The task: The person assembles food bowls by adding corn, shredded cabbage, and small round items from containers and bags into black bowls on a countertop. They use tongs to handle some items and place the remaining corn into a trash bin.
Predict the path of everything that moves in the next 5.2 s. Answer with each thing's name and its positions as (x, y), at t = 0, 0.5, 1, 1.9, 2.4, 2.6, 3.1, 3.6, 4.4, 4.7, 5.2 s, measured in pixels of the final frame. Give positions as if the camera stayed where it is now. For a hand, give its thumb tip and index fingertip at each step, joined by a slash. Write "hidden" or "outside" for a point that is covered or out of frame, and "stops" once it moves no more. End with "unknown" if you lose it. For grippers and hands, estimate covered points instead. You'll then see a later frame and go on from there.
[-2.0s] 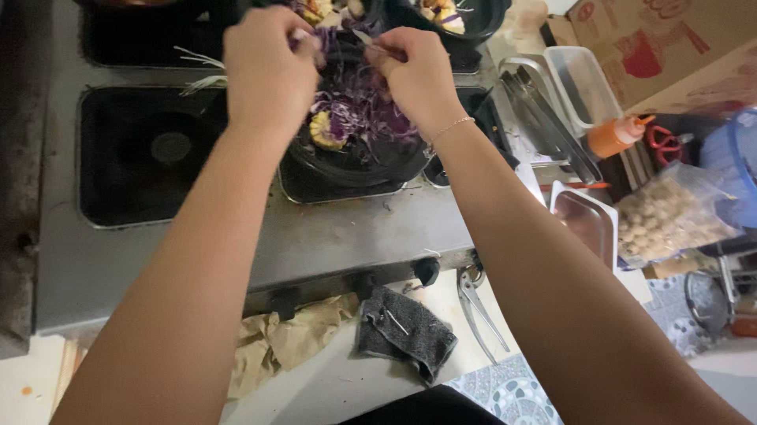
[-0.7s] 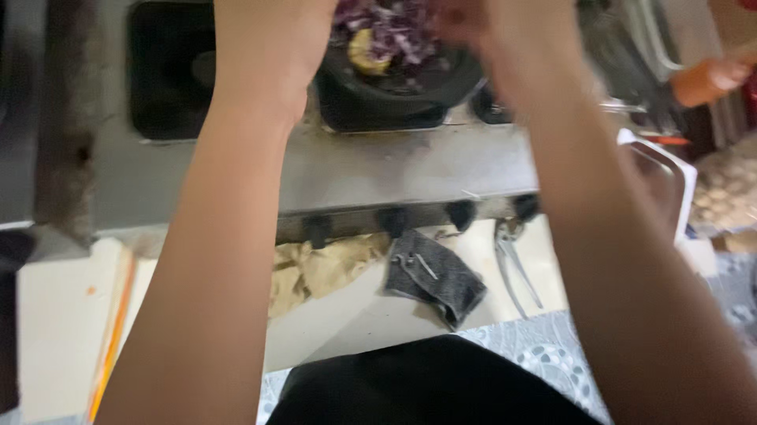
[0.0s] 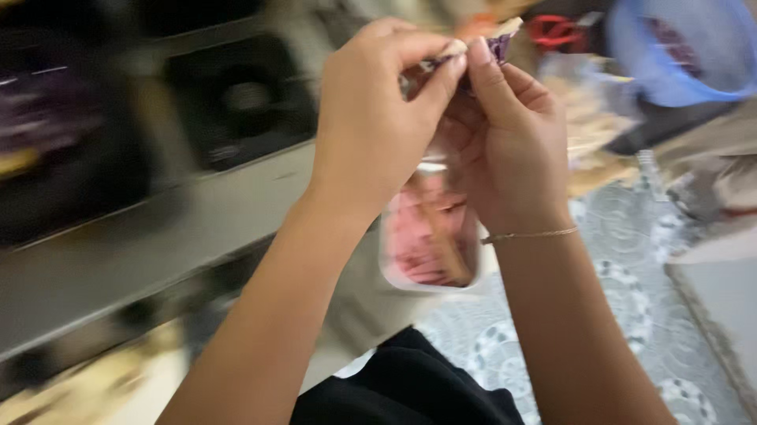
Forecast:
handful of shredded purple cabbage: (485, 57) (681, 58) (740, 46) hidden hidden hidden hidden hidden hidden hidden hidden
wooden chopsticks: (445, 242) (445, 242) (445, 242) (445, 242) (445, 242) (427, 185) (407, 209) stops
steel pan lid: (358, 50) (358, 50) (358, 50) (358, 50) (358, 50) (358, 50) (358, 50) (358, 50) (311, 144) (336, 154) (336, 143)
metal tongs: (376, 58) (376, 58) (376, 58) (376, 58) (376, 58) (376, 58) (376, 58) (407, 36) (411, 42) (394, 63) (402, 53)
left hand: (454, 61)/(448, 44) (684, 22)/(665, 33) (703, 30)/(689, 31) (455, 148)/(445, 141) (430, 248)/(417, 264) (453, 233)/(438, 253) (411, 151)/(406, 165) (337, 67)/(332, 74) (288, 132)/(305, 136) (360, 159)/(377, 161) (331, 127)/(346, 130)
right hand: (486, 48)/(453, 58) (707, 51)/(672, 62) (732, 47)/(722, 51) (557, 88)/(546, 80) (446, 215)/(419, 209) (448, 221)/(424, 213) (416, 136)/(406, 124) (423, 84)/(427, 38) (444, 74)/(431, 47) (433, 78)/(419, 65) (433, 68)/(415, 54)

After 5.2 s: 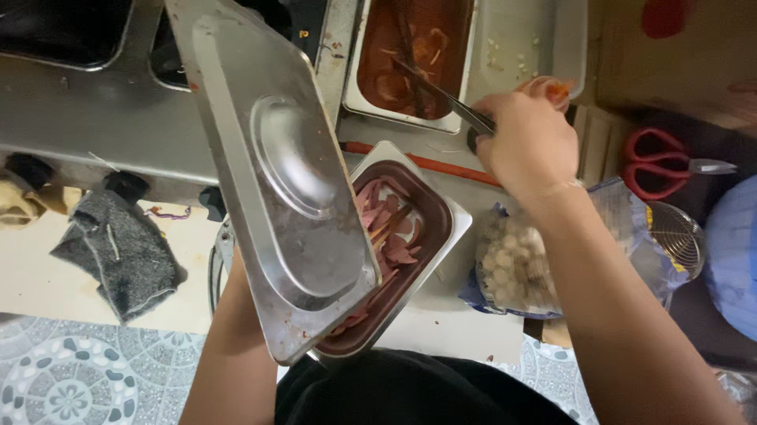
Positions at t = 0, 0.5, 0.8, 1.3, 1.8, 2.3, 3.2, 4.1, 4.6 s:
steel pan lid: (282, 165) (296, 153) (341, 100) outside outside outside (442, 53) (453, 114) (453, 114)
metal tongs: (455, 104) (476, 97) (539, 59) outside outside outside (577, 122) (481, 199) (400, 294)
piece of food in red sauce: hidden (394, 55) (414, 9) hidden hidden hidden hidden hidden hidden
left hand: (319, 138)/(341, 148) (325, 131)/(345, 139) (317, 54)/(336, 51) outside outside outside (437, 19)/(425, 29) (337, 138)/(327, 152) (295, 275)/(290, 269)
right hand: (482, 140)/(474, 112) (508, 152)/(507, 113) (563, 120)/(568, 72) outside outside outside (541, 206)/(585, 176) (472, 292)/(494, 254) (400, 363)/(426, 329)

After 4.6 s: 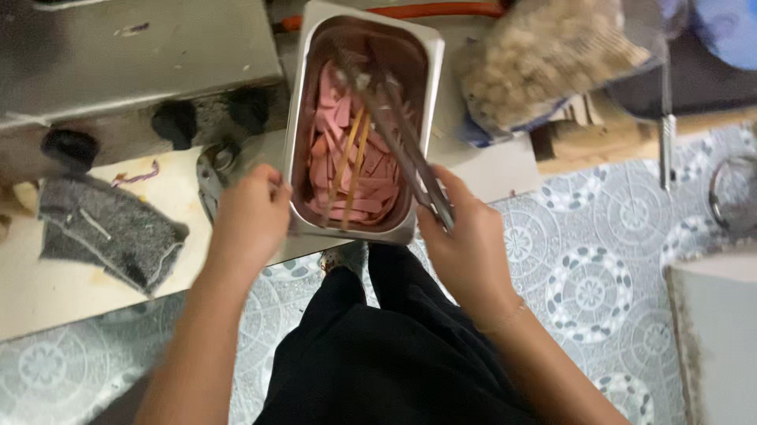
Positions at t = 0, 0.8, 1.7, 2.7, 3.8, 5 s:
steel pan of pink ham strips: (361, 124) (375, 80) stops
metal tongs: (396, 136) hidden (384, 89) stops
plastic bag of small beige balls: (556, 61) (556, 61) (540, 48) (586, 18) outside outside
left hand: (290, 184)/(282, 184) (403, 87)/(390, 100) (535, 9)/outside (544, 19)/outside outside outside
right hand: (425, 210)/(436, 170) (569, 103)/(564, 84) (547, 26)/outside outside outside outside

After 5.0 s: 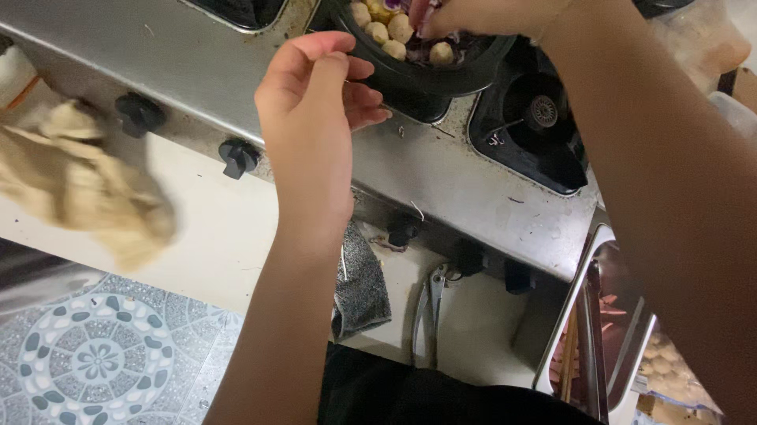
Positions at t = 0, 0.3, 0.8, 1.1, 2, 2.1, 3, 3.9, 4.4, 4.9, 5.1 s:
black bowl of food: (420, 41) (420, 41) (420, 41) (420, 41) (420, 41) (420, 41) (420, 41) (420, 41) (427, 76) (603, 167) (585, 158)
plastic bag of small beige balls: (672, 372) (672, 372) (672, 372) (672, 372) (672, 372) outside (694, 363) stops
handful of small beige balls: (390, 33) (390, 33) (390, 33) (390, 33) (390, 33) (390, 33) (390, 33) (424, 57) (439, 68) (564, 150) (555, 145)
metal pot gripper pliers: (428, 313) (428, 313) (428, 313) (428, 313) (428, 313) (428, 313) (415, 324) (386, 105) (413, 94) (573, 182) (559, 179)
left hand: (332, 56)/(346, 41) (323, 56)/(337, 42) (320, 50)/(332, 35) (373, 55)/(388, 38) outside outside (405, 338)/(382, 326) (366, 62)/(356, 76) (405, 142)/(389, 153) (557, 230)/(538, 228) (550, 228)/(527, 232)
right hand: (425, 40)/(416, 20) (409, 48)/(399, 31) (403, 40)/(400, 36) outside/(525, 19) outside outside/(756, 344) (430, 359)/(430, 353) (413, 78)/(377, 88) (397, 92)/(387, 110) (558, 180)/(548, 195) (545, 188)/(539, 204)

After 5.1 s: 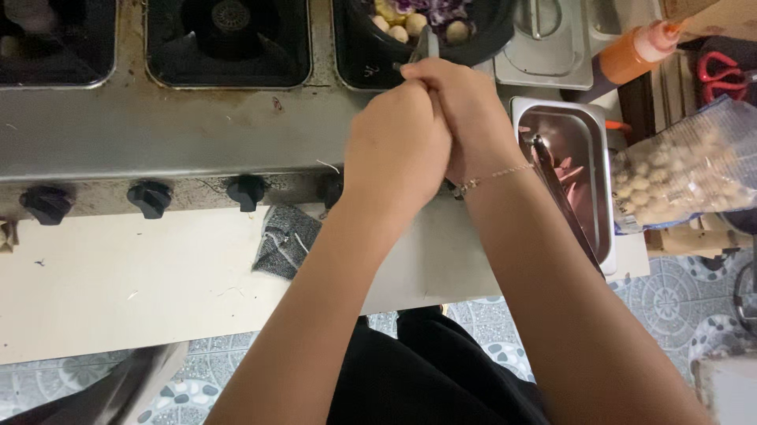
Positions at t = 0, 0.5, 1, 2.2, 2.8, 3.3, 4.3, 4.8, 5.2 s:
black bowl of food: (432, 19) (424, 32) (413, 61) (418, 50) (418, 50) (418, 50) (418, 50) hidden hidden
metal pot gripper pliers: (426, 53) (429, 70) (424, 102) (414, 121) (423, 228) (420, 257) stops
left hand: (433, 99)/(426, 118) (445, 116)/(434, 130) (435, 153)/(437, 146) (445, 205)/(439, 194) (408, 266)/(402, 261) (460, 235)/(445, 236) (555, 189)/(535, 191) outside/(749, 183) outside
right hand: (412, 66)/(416, 83) (422, 93)/(412, 107) (415, 133)/(417, 88) (417, 184)/(419, 124) (420, 268)/(410, 250) (519, 294)/(488, 283) (523, 263)/(528, 237) outside/(749, 215) outside

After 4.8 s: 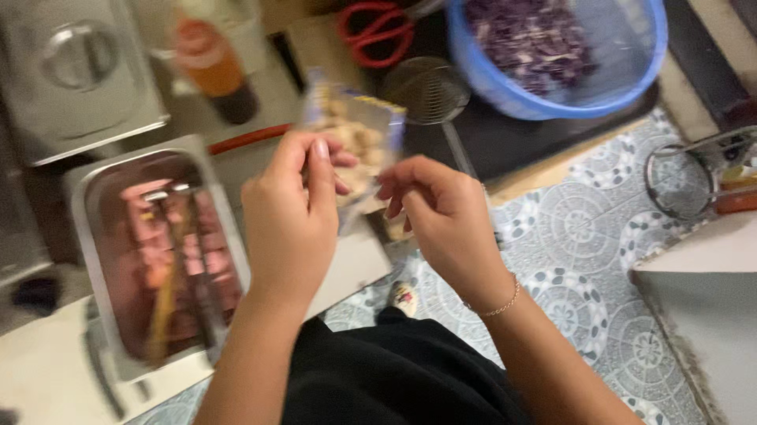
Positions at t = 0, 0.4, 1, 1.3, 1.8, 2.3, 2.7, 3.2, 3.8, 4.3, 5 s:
metal tongs: (192, 272) (192, 272) (192, 272) (192, 272) (192, 272) (192, 272) (200, 262) (191, 252) (219, 199) (174, 216) (144, 202)
plastic bag of small beige balls: (349, 148) (349, 148) (349, 148) (331, 152) (310, 119) (285, 109) stops
left hand: (324, 147)/(334, 150) (499, 172)/(487, 179) (394, 119)/(372, 102) (393, 155)/(351, 125) (289, 147)/(267, 90) (254, 154)/(239, 128) (229, 279)/(222, 247) (216, 277)/(179, 258) (288, 251)/(236, 232) (7, 352)/outside (4, 324)/outside
right hand: (401, 187)/(378, 180) (518, 205)/(496, 207) (504, 204)/(483, 205) (404, 150)/(408, 136) (363, 102)/(358, 122) (368, 98)/(367, 99) (373, 208)/(365, 204) (400, 211)/(388, 210) (250, 230)/(245, 225) (250, 216)/(250, 214) (212, 220)/(217, 214)

